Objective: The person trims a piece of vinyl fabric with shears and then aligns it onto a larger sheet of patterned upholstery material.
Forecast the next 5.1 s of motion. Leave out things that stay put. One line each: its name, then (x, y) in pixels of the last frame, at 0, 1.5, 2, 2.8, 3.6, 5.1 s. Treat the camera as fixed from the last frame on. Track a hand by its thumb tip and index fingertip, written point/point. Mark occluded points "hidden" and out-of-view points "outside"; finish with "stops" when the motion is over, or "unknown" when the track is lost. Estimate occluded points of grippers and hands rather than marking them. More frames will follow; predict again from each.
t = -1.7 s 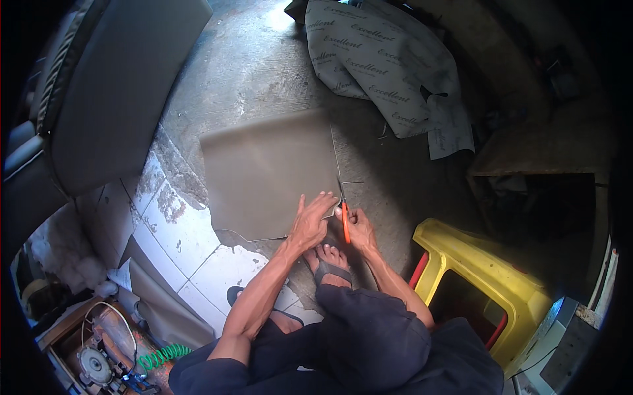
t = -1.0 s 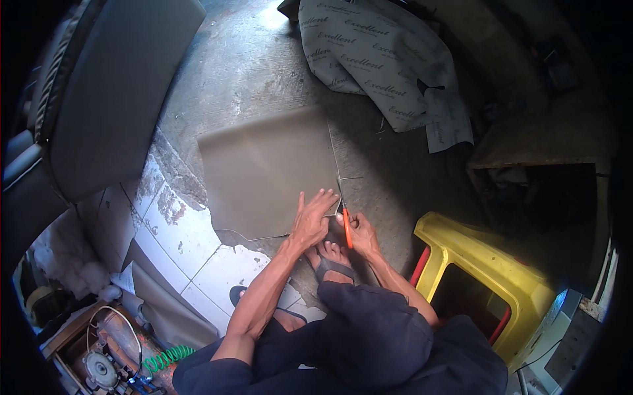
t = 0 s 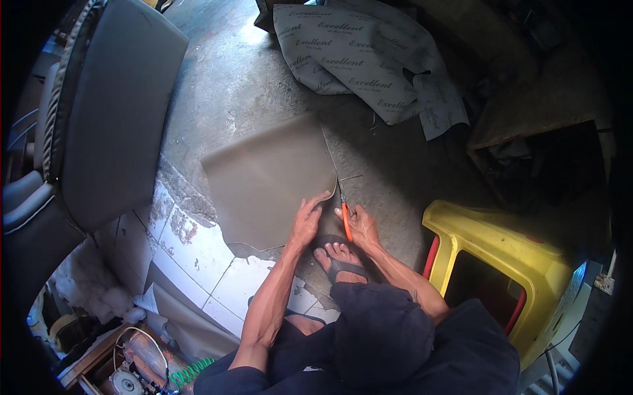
orange-handled shears: (344, 210) (336, 193) (343, 187) (345, 198) (400, 203) hidden
cut taupe vinyl panel with printed backing: (271, 183) (267, 183) (268, 182) (267, 182) (308, 171) (264, 222)
left hand: (319, 209)/(328, 194) (301, 206)/(312, 196) (292, 202)/(300, 191) (297, 202)/(306, 191) (221, 261)/(221, 251) (227, 258)/(221, 253)
right hand: (335, 211)/(352, 220) (329, 191)/(345, 203) (335, 186)/(347, 199) (340, 198)/(348, 211) (389, 162)/(389, 154) (311, 188)/(312, 151)

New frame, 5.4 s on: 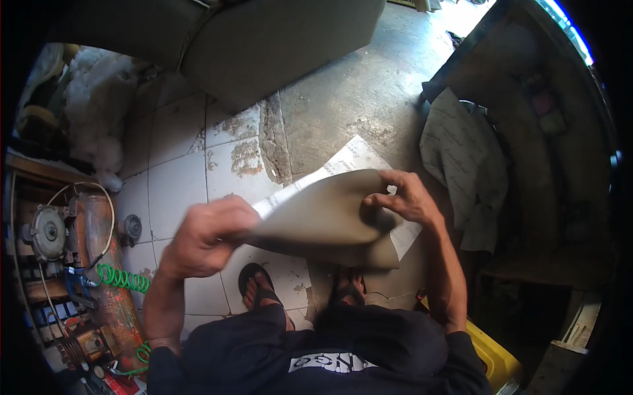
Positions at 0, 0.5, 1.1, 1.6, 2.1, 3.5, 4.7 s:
cut taupe vinyl panel with printed backing: (321, 210) (369, 30) (346, 278) outside (323, 261) (319, 190) (306, 231)
cut taupe vinyl panel with printed backing: hidden (427, 250) (427, 250) (427, 250) (427, 250) (427, 250) (337, 208)
right hand: (372, 201)/(376, 175) (566, 137)/(564, 114) outside (337, 269)/(318, 235) (341, 259)/(324, 231) (377, 252)/(377, 234) (330, 255)/(330, 244)

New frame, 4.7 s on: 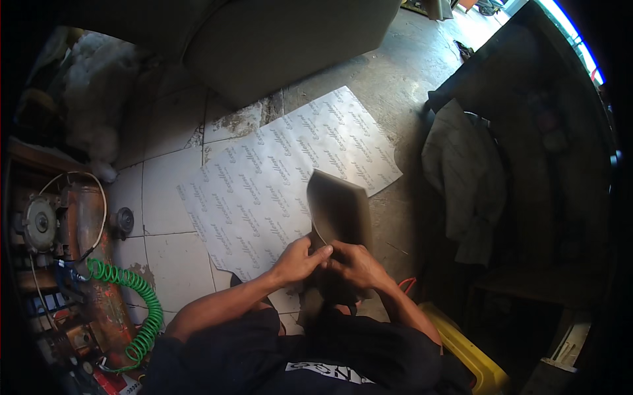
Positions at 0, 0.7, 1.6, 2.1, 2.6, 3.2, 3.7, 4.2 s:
cut taupe vinyl panel with printed backing: (338, 222) (329, 207) (293, 179) (285, 175) (278, 183) (328, 167) (275, 167) (186, 203)
left hand: (330, 252)/(329, 247) (197, 153)/(204, 142) (233, 267)/(226, 259) (192, 241)/(186, 239) (182, 247)/(175, 246) (270, 254)/(276, 242) (145, 73)/(171, 44) (76, 181)/(84, 154)
right hand: (325, 264)/(325, 253) (459, 192)/(459, 183) (379, 196)/(389, 184) (377, 186)/(388, 186) (373, 190)/(378, 190) (309, 227)/(370, 154) (306, 190)/(300, 163) (346, 234)/(328, 215)

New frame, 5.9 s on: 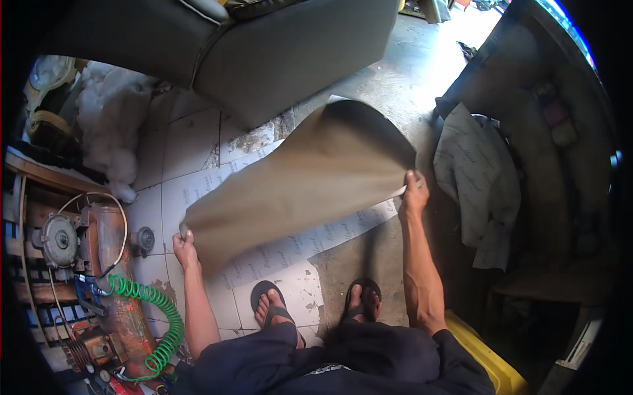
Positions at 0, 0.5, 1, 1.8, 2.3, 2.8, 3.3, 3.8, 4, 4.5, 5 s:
cut taupe vinyl panel with printed backing: (302, 183) (296, 196) (297, 198) (292, 203) (292, 204) (296, 201) (305, 196) (290, 207) stops
large vinyl sheet with 'Excellent' printed backing: (477, 181) (477, 181) (477, 181) (477, 181) (477, 181) (477, 181) (477, 181) (477, 181) (480, 180) (444, 190) (418, 197)
left hand: (193, 230)/(191, 231) (204, 250)/(204, 246) (205, 254)/(206, 253) (210, 255)/(209, 254) (212, 257)/(211, 257) (207, 258)/(207, 257) (203, 251)/(204, 252) (157, 241)/(156, 240) (165, 238)/(162, 234) (244, 224)/(245, 221) (297, 268)/(294, 266)
right hand: (411, 172)/(412, 171) (392, 202)/(391, 203) (395, 203)/(398, 205) (399, 202)/(404, 203) (400, 202)/(405, 203) (397, 204)/(400, 205) (391, 208)/(398, 209) (480, 254)/(479, 265) (495, 241)/(492, 247) (338, 305)/(336, 302) (338, 286)/(338, 284)

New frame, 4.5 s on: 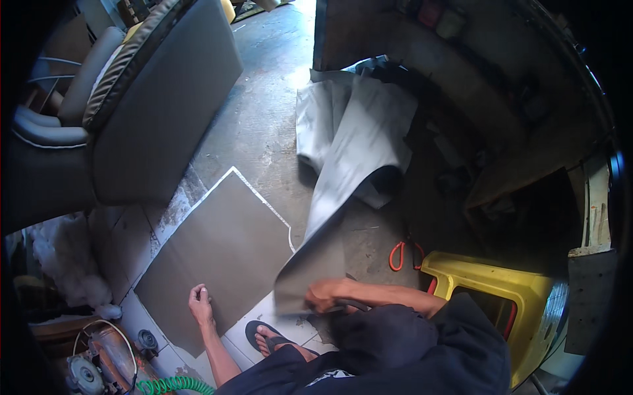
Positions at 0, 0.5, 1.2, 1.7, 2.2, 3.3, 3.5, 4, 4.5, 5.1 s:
large vinyl sheet with 'Excellent' printed backing: (351, 153) (334, 173) (325, 175) (306, 192) (290, 196) (254, 237) (250, 240) (252, 237) (232, 247) (214, 263)
left hand: (204, 290)/(203, 286) (269, 299)/(267, 299) (269, 301)/(271, 302) (264, 299)/(265, 286) (220, 335)/(218, 322) (140, 329)/(122, 329) (264, 305)/(239, 284) (206, 306)/(199, 301) (85, 298)/(87, 293) (220, 316)/(211, 287)
right hand: (318, 311)/(316, 309) (311, 294)/(312, 292) (285, 291)/(289, 298) (273, 333)/(255, 327) (335, 216)/(334, 201) (354, 221)/(363, 207) (349, 189)/(361, 176) (343, 175)/(349, 171) (386, 141)/(391, 141) (270, 271)/(203, 220)

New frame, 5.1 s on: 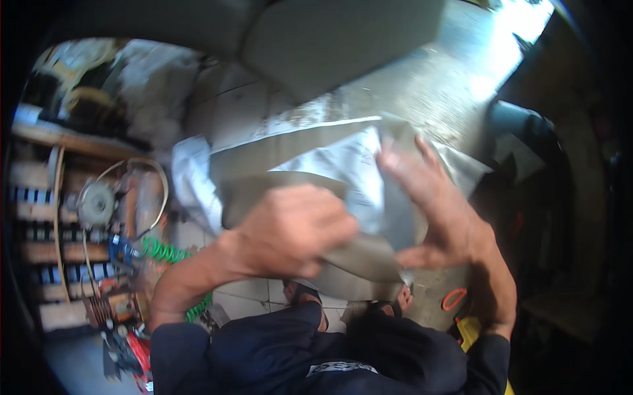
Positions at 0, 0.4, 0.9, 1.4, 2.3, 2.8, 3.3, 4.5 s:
large vinyl sheet with 'Excellent' printed backing: (346, 197) (313, 206) (345, 209) (338, 217) (380, 240) (352, 132) outside (379, 192)
left hand: (317, 255)/(336, 223) (321, 258)/(330, 247) (270, 203)/(260, 184) (212, 264)/(203, 263) (277, 286)/(283, 273) (119, 14)/outside (46, 96)/(46, 81) (225, 290)/(220, 277)
right hand: (398, 245)/(389, 157) (425, 268)/(431, 219) (504, 164)/(499, 156) (499, 273)/(497, 275) (489, 292)/(483, 288) (596, 112)/(592, 103) unknown

